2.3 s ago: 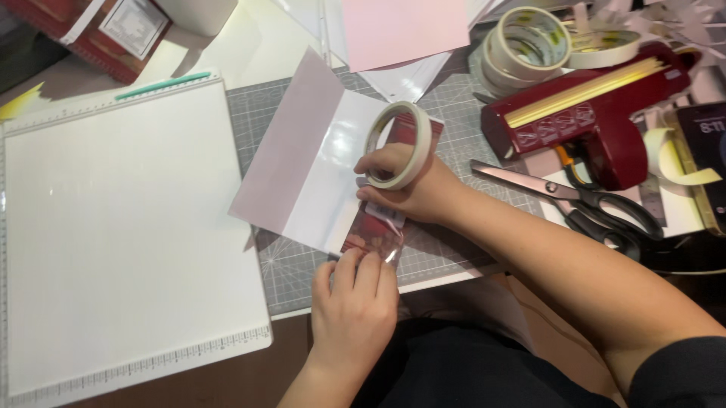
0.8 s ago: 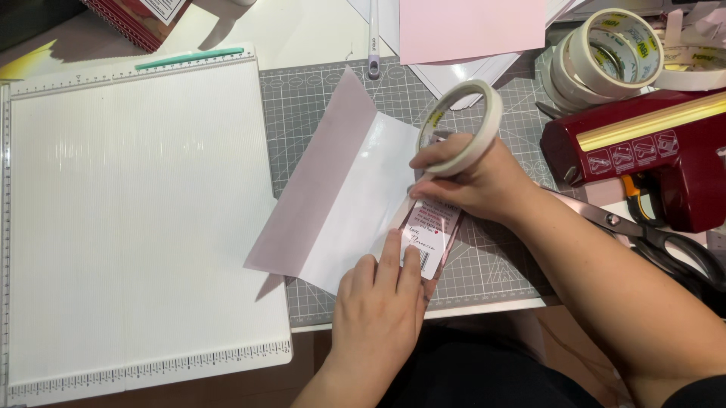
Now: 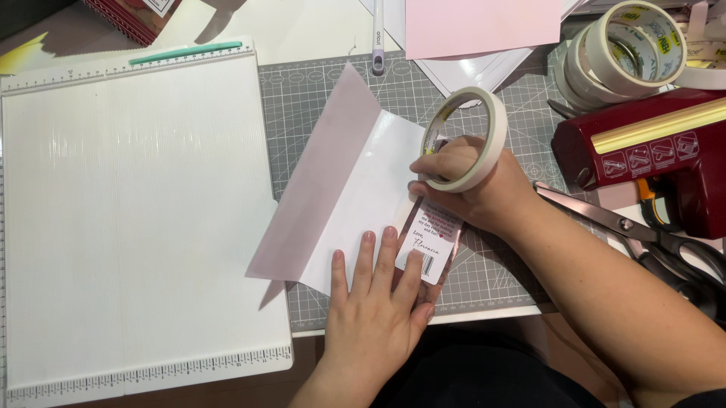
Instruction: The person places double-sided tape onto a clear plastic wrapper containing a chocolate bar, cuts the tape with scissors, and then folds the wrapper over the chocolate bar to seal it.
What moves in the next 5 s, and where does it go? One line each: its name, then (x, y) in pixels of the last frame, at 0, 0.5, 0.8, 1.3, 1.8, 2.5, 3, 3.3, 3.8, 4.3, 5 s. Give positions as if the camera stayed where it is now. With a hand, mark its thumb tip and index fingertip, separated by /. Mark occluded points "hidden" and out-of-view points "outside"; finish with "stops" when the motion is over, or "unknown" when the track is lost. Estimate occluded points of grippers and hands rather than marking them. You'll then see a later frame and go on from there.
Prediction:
folded glossy printed wrapper: (363, 198) (363, 197) (363, 197) (362, 194) (366, 205) (365, 212) (356, 218) (356, 206) (366, 202) stops
narrow white tape roll: (464, 139) (461, 146) (453, 149) (445, 143) (444, 142) (461, 127) (445, 146) (474, 123) (509, 88) (501, 98) (491, 102)
left hand: (431, 303)/(415, 253) (431, 303)/(415, 252) (431, 305)/(415, 253) (457, 258)/(408, 192) (426, 323)/(387, 261) (434, 332)/(442, 302) (440, 274)/(425, 249) (431, 232)/(417, 198) (431, 233)/(416, 189) (432, 231)/(416, 186) (432, 241)/(414, 198)
right hand: (414, 187)/(416, 168) (413, 184)/(417, 165) (413, 183)/(417, 163) (416, 187)/(415, 165) (415, 182)/(417, 162) (423, 191)/(415, 163) (421, 204)/(402, 176) (432, 174)/(415, 157) (446, 146)/(450, 116) stops

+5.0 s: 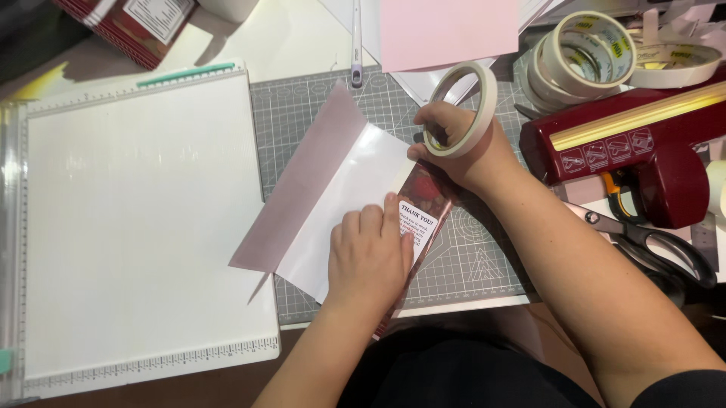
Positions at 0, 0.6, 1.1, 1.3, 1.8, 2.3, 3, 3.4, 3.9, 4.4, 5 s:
folded glossy printed wrapper: (343, 202) (350, 203) (346, 199) (348, 201) (348, 202) (348, 208) (353, 214) (341, 202) (344, 205) stops
narrow white tape roll: (459, 109) (467, 100) (448, 105) (443, 110) (437, 108) (373, 162) (387, 171) stops
dark red paper crimper: (633, 138) (633, 138) (633, 138) (633, 138) (633, 138) (633, 138) (644, 134) (645, 128) outside (682, 55) (679, 69)
orange and black scissors: (615, 196) (615, 196) (615, 196) (615, 196) (615, 196) (615, 196) (615, 196) (615, 196) (615, 196) (615, 196) (624, 163)
left hand: (407, 237)/(390, 198) (408, 247)/(387, 210) (434, 195)/(408, 157) (434, 210)/(406, 167) (430, 210)/(403, 170) (397, 320)/(361, 267) (337, 329)/(358, 309) (313, 324)/(329, 298) (317, 320)/(331, 300) (319, 325)/(334, 302) (323, 304)/(337, 287)
right hand: (416, 149)/(419, 120) (421, 148)/(421, 121) (422, 146)/(416, 116) (425, 146)/(414, 118) (426, 144)/(416, 117) (409, 161)/(397, 136) (669, 203)/(694, 188) (667, 172)/(715, 133) outside (687, 107)/outside (666, 205)/(663, 183)

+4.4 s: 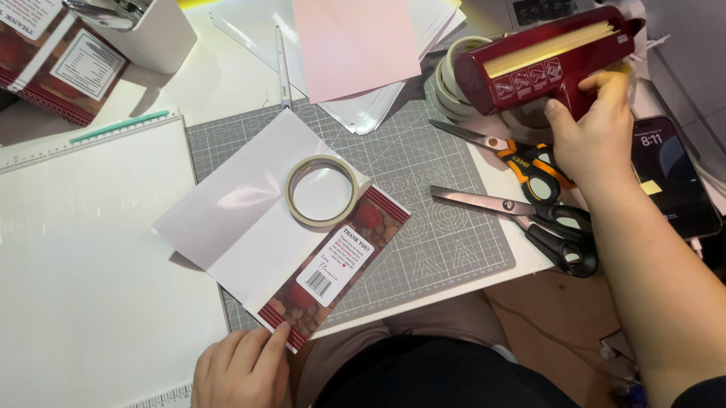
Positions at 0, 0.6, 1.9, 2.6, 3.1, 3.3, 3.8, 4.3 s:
folded glossy printed wrapper: (284, 229) (281, 228) (271, 224) stops
narrow white tape roll: (321, 192) (321, 192) (313, 190) (307, 191) (306, 191) stops
orange and black scissors: (518, 154) (513, 160) (447, 251) (401, 231) (407, 229) (409, 230) (414, 233) (487, 181)
left hand: (271, 349)/(283, 324) (269, 326)/(280, 307) (341, 204)/(349, 190) (337, 207)/(343, 194) (335, 206)/(342, 195) (334, 204)/(341, 196) (335, 204)/(343, 199) (338, 205)/(343, 186)
right hand: (554, 106)/(587, 88) (560, 188)/(557, 170) (489, 299)/(462, 275) (462, 248)/(422, 242) (454, 251)/(428, 254) (456, 251)/(437, 258) (457, 256)/(437, 258) (520, 217)/(499, 169)

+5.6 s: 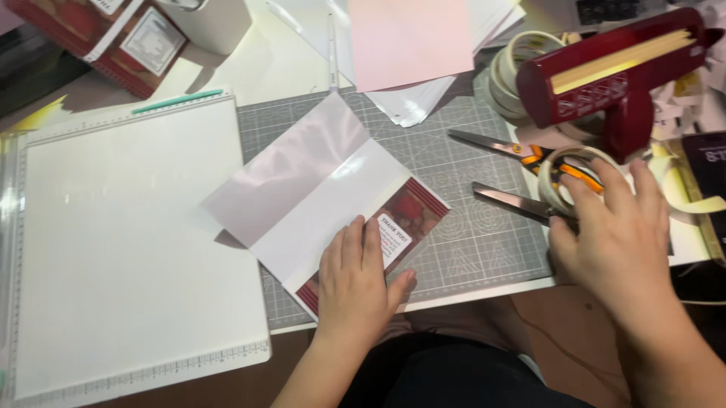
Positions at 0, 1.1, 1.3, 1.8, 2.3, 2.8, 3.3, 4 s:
dark red paper crimper: (615, 77) (615, 77) (615, 77) (612, 80) (639, 98) (590, 169) (603, 85) (603, 85)
wider white tape roll: hidden hidden hidden hidden hidden (599, 103) (595, 101) (714, 94)
left hand: (414, 271)/(375, 221) (365, 328)/(314, 273) (348, 323)/(319, 276) (375, 297)/(344, 268) (380, 302)/(350, 272) (381, 308)/(353, 272) (387, 307)/(356, 269) (400, 292)/(368, 258)
right hand: (554, 223)/(562, 184) (396, 222)/(410, 170) (478, 197)/(480, 166) (602, 132)/(656, 101) (634, 157)/(699, 123) (586, 216)/(636, 187) (566, 117)/(585, 118) (669, 133)/(683, 119)

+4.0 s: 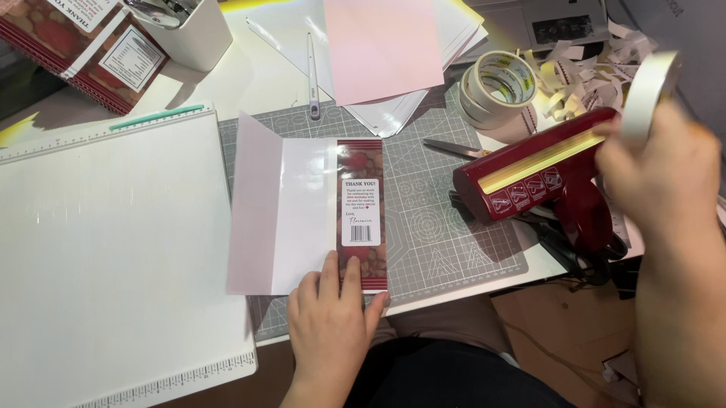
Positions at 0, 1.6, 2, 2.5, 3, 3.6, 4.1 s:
folded glossy printed wrapper: (306, 213) (352, 207) (353, 211) (328, 248) (341, 222) (344, 216) (338, 215)
wider white tape roll: (649, 100) hidden (418, 240) (419, 255) (528, 194) (494, 186) (409, 227)
left hand: (385, 293)/(352, 261) (330, 257)/(312, 234) (286, 249)/(296, 218) (290, 333)/(292, 295) (283, 330)/(282, 291) (388, 290)/(388, 245) (425, 279)/(411, 243)

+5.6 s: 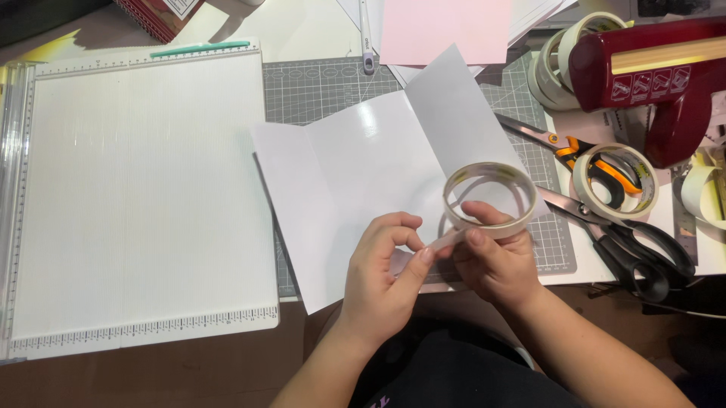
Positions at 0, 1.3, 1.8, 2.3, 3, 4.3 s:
folded glossy printed wrapper: (383, 179) (387, 178) (398, 177) (407, 152) (401, 154) (400, 147)
wider white tape roll: (490, 199) (545, 197) (597, 208) (524, 228) (505, 199) (477, 213)
left hand: (425, 249)/(422, 252) (439, 263)/(439, 208) (439, 260)/(426, 201) (372, 145)/(337, 90) (371, 156)/(370, 120) (387, 254)/(392, 251)
right hand: (472, 238)/(464, 208) (485, 237)/(490, 221) (525, 241)/(543, 217) (467, 275)/(471, 257) (444, 230)/(448, 212) (419, 240)/(423, 228)

